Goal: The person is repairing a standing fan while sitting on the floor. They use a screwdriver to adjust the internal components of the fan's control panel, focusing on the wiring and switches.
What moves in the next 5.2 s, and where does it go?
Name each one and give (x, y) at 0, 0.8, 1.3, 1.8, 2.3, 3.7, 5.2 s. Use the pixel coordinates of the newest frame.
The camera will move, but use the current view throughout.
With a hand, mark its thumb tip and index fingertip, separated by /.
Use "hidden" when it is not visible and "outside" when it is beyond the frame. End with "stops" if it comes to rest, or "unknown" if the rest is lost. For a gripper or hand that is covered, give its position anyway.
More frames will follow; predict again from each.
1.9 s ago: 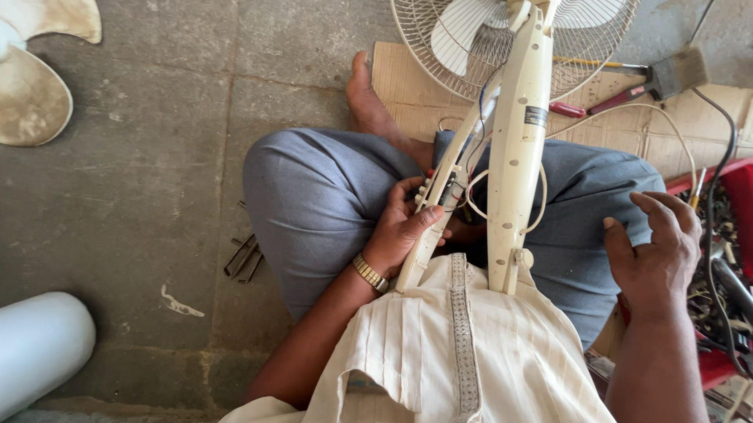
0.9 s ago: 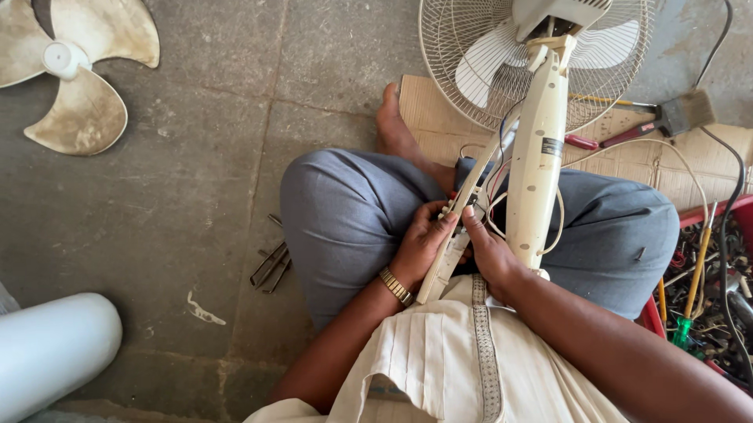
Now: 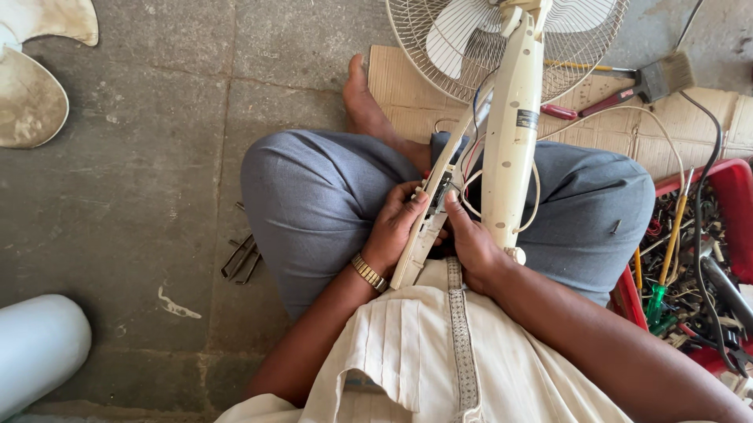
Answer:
cream fan control panel with switches: (439, 190) (436, 192) (434, 192) (434, 192) (438, 189) (417, 182) (431, 171)
small yellow-handled screwdriver: hidden (475, 250) (486, 168) (474, 169) (510, 171) hidden (483, 157)
paintbrush with dark red handle: (642, 88) (642, 88) (642, 88) (642, 88) (642, 88) outside hidden
left hand: (419, 197)/(424, 190) (430, 209)/(422, 186) (430, 210)/(423, 176) (428, 209)/(422, 179) (429, 204)/(420, 183) (414, 190)/(418, 179) (424, 191)/(415, 170)
right hand: (449, 197)/(436, 225) (480, 268)/(467, 236) (493, 162)/(500, 152) (486, 165)/(487, 161) (526, 166)/(529, 149) outside (500, 156)/(518, 117)

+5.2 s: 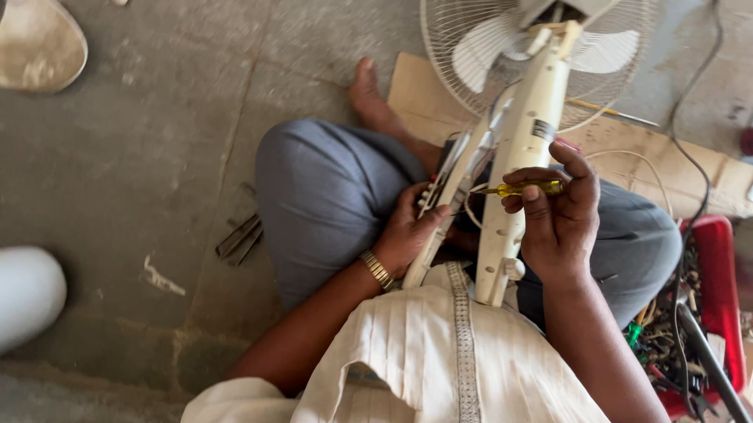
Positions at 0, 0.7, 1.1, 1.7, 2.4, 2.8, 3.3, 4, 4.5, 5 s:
small yellow-handled screwdriver: (513, 189) (511, 201) (508, 202) (507, 198) (507, 197) (506, 197) (506, 173) (495, 164) (492, 166) (486, 164)
right hand: (530, 191)/(555, 156) (522, 188)/(532, 162) (524, 188)/(534, 161) (517, 188)/(529, 162) (521, 185)/(531, 158) (522, 186)/(532, 159) (518, 168)/(530, 151) (505, 149)/(508, 143) (508, 152)/(512, 138) (506, 148)/(504, 140)

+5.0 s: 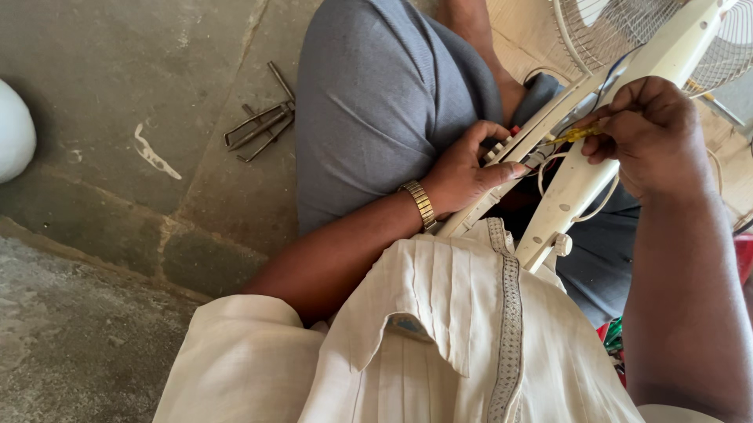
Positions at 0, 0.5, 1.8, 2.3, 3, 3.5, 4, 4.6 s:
small yellow-handled screwdriver: (579, 134) (589, 128) (594, 160) (591, 155) (637, 161) stops
left hand: (519, 171)/(512, 141) (524, 172)/(512, 137) (519, 163)/(501, 145) (515, 160)/(507, 132) (503, 166)/(491, 136) (508, 172)/(492, 142) (510, 175)/(508, 127) (509, 170)/(504, 133)
right hand: (612, 123)/(617, 113) (617, 116)/(618, 106) (580, 168)/(582, 140) (573, 162)/(579, 134) (609, 155)/(623, 130) (613, 156)/(623, 137) stops

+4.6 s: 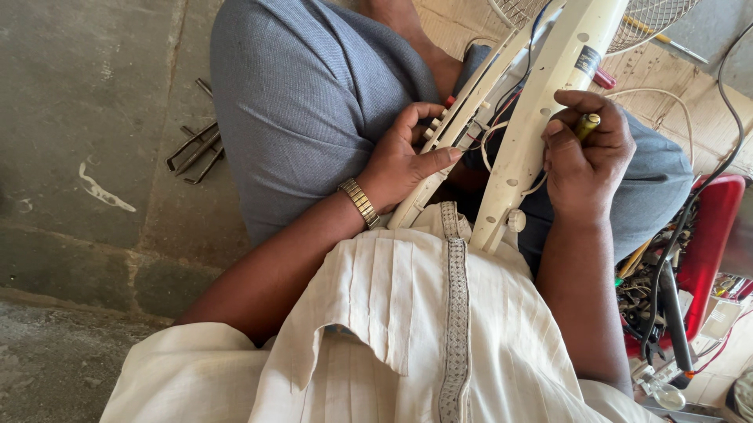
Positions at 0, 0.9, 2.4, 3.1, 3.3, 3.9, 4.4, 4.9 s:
small yellow-handled screwdriver: (586, 127) (584, 127) (572, 137) (573, 147) (571, 146) (575, 144) (585, 142) (561, 138)
left hand: (456, 153)/(447, 114) (454, 153)/(444, 113) (453, 141)/(462, 109) (450, 138)/(445, 118) (450, 135)/(449, 107) (448, 140)/(448, 113) (444, 116)/(442, 106) (445, 118)/(440, 86)
right hand: (554, 124)/(561, 104) (554, 125)/(561, 105) (544, 134)/(555, 109) (548, 142)/(560, 118) (547, 143)/(558, 118) (556, 140)/(560, 120) (569, 137)/(568, 119) (540, 134)/(547, 110)

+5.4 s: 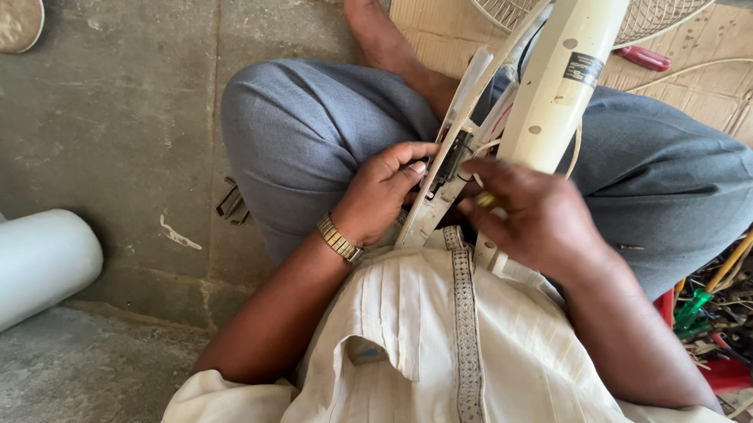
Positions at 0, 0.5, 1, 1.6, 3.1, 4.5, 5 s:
cream fan control panel with switches: (447, 157) (453, 153) (458, 148) (460, 146) (440, 145) stops
small yellow-handled screwdriver: (488, 201) (436, 226) (441, 218) (447, 224) (459, 94) (463, 98) (466, 104)
left hand: (424, 168)/(441, 154) (417, 153)/(427, 145) (419, 130)/(440, 134) (422, 117)/(437, 126) (424, 116)/(444, 117) (423, 128)/(429, 123) (425, 131)/(428, 123)
right hand: (466, 204)/(464, 163) (423, 251)/(423, 202) (429, 241)/(437, 210) (444, 240)/(446, 206) (481, 88)/(477, 83) (485, 98)/(474, 77) (485, 99)/(479, 83)

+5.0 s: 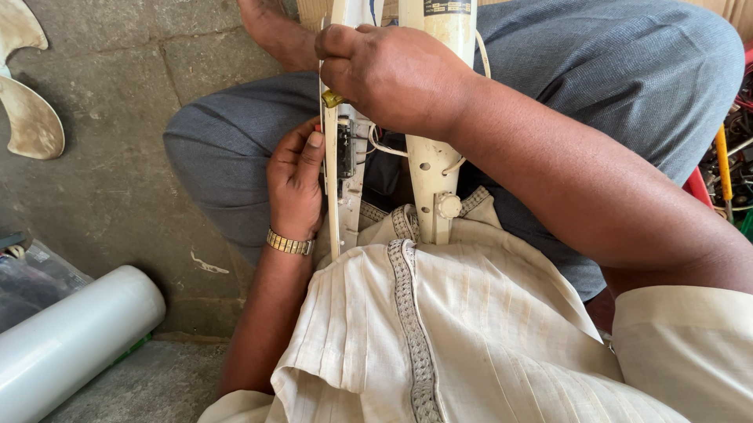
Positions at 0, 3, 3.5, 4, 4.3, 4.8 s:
cream fan control panel with switches: (341, 143) (356, 140) stops
small yellow-handled screwdriver: (332, 99) hidden hidden hidden (351, 99) (350, 100)
left hand: (317, 135)/(331, 122) (332, 133)/(342, 111) (330, 128)/(339, 109) (330, 128)/(346, 112) (329, 128)/(349, 119) (325, 131)/(342, 115)

